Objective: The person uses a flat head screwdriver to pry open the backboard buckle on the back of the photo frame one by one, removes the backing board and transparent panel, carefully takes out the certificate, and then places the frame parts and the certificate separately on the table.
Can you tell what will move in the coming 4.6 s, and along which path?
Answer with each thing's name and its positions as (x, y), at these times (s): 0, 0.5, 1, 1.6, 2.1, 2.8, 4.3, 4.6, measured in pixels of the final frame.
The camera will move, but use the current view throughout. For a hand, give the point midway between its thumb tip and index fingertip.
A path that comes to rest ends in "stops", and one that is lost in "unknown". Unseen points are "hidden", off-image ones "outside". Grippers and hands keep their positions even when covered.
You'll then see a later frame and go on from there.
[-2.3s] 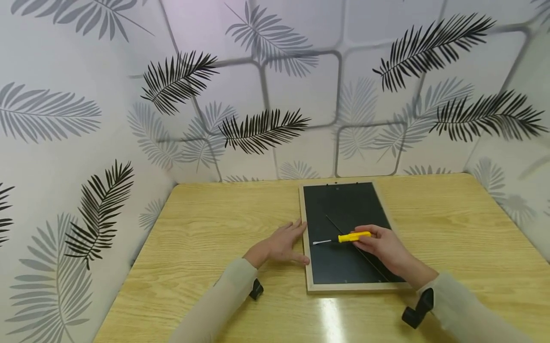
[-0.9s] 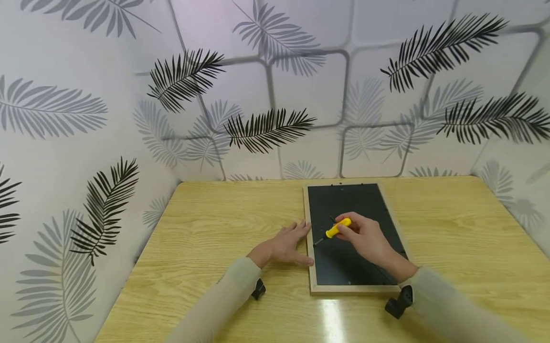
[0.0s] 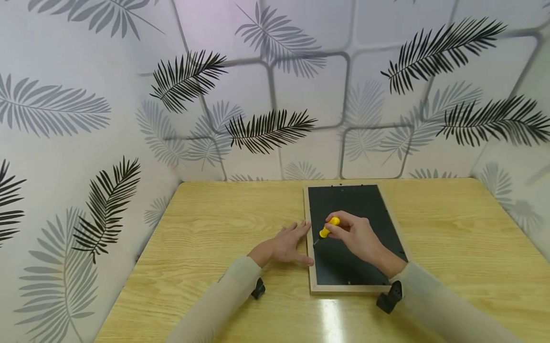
yellow-handled flat head screwdriver: (327, 230) (318, 229) (333, 220) (371, 220) (379, 222) (365, 221) (334, 222) (331, 220)
wooden photo frame with black backing: (355, 235) (355, 235) (355, 235) (344, 248) (346, 247) (357, 239) (369, 243) (369, 243)
right hand: (322, 221) (312, 221) (333, 211) (371, 205) (379, 207) (366, 206) (339, 212) (335, 211)

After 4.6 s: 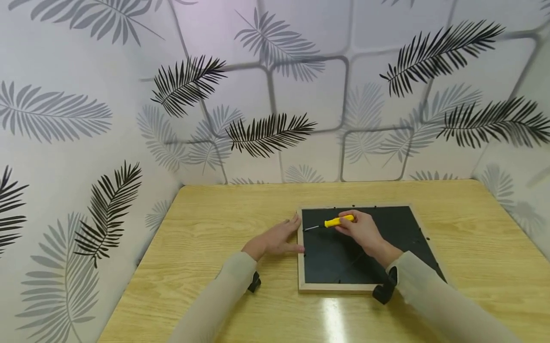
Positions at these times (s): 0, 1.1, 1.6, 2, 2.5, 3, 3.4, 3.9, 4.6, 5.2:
yellow-handled flat head screwdriver: (332, 223) (311, 214) (306, 211) (319, 208) (344, 231) (349, 232) (347, 232) (347, 233) (345, 231) (342, 229)
wooden photo frame with black backing: (369, 245) (369, 245) (369, 245) (369, 245) (369, 242) (374, 237) (377, 233) stops
right hand: (336, 214) (307, 208) (301, 207) (318, 198) (346, 215) (352, 218) (350, 218) (350, 218) (347, 217) (342, 216)

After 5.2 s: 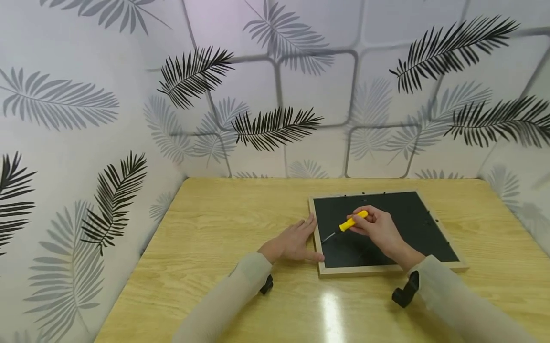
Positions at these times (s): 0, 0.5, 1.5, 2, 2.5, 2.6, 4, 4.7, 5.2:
yellow-handled flat head screwdriver: (346, 225) (330, 224) (342, 221) (343, 224) (332, 223) (328, 225) (387, 210) (369, 213) (351, 216)
wooden photo frame with black backing: (382, 230) (382, 230) (382, 230) (382, 230) (382, 230) (382, 230) (362, 243) (361, 246) (372, 258)
right hand: (346, 212) (325, 212) (340, 206) (343, 210) (326, 213) (321, 215) (387, 196) (369, 198) (354, 205)

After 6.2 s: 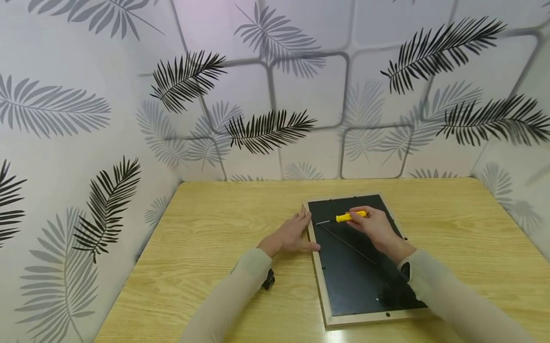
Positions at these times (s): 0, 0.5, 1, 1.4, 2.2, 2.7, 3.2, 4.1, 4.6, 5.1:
yellow-handled flat head screwdriver: (343, 218) (338, 213) (341, 214) (342, 216) (322, 208) (321, 209) (315, 210) (352, 229) (353, 243) (353, 229)
wooden photo frame with black backing: (366, 254) (366, 254) (366, 254) (366, 254) (366, 254) (366, 254) (366, 254) (364, 246) (364, 244) (364, 229)
right hand: (345, 209) (337, 204) (342, 203) (343, 208) (316, 200) (317, 197) (310, 198) (356, 212) (361, 226) (363, 216)

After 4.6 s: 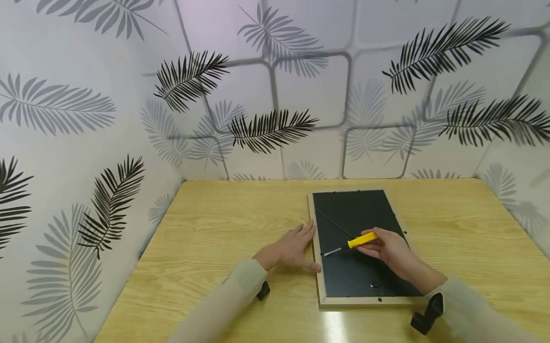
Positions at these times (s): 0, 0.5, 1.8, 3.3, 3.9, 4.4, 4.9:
yellow-handled flat head screwdriver: (354, 243) (354, 229) (349, 219) (332, 215) (327, 214) (347, 200) (393, 226)
wooden photo frame with black backing: (365, 244) (365, 229) stops
left hand: (316, 239) (319, 229) (322, 228) unknown
right hand: (362, 226) (365, 216) (356, 204) (333, 202) (324, 201) (350, 185) unknown

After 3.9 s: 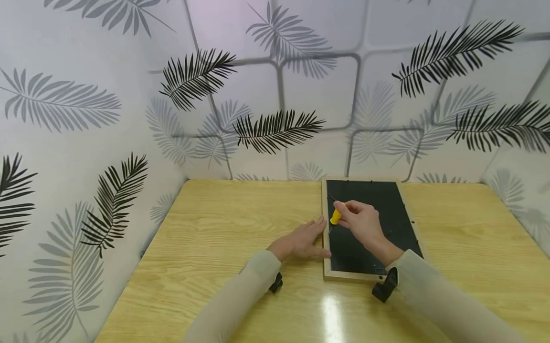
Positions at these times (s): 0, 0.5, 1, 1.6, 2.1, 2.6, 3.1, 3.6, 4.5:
yellow-handled flat head screwdriver: (336, 217) (357, 203) (403, 231) (452, 260) (429, 271) (410, 276) (409, 291) stops
wooden photo frame with black backing: (372, 228) (372, 229) (374, 230) (344, 230) stops
left hand: (326, 230) (327, 231) (328, 233) (302, 232) unknown
right hand: (330, 204) (357, 188) unknown

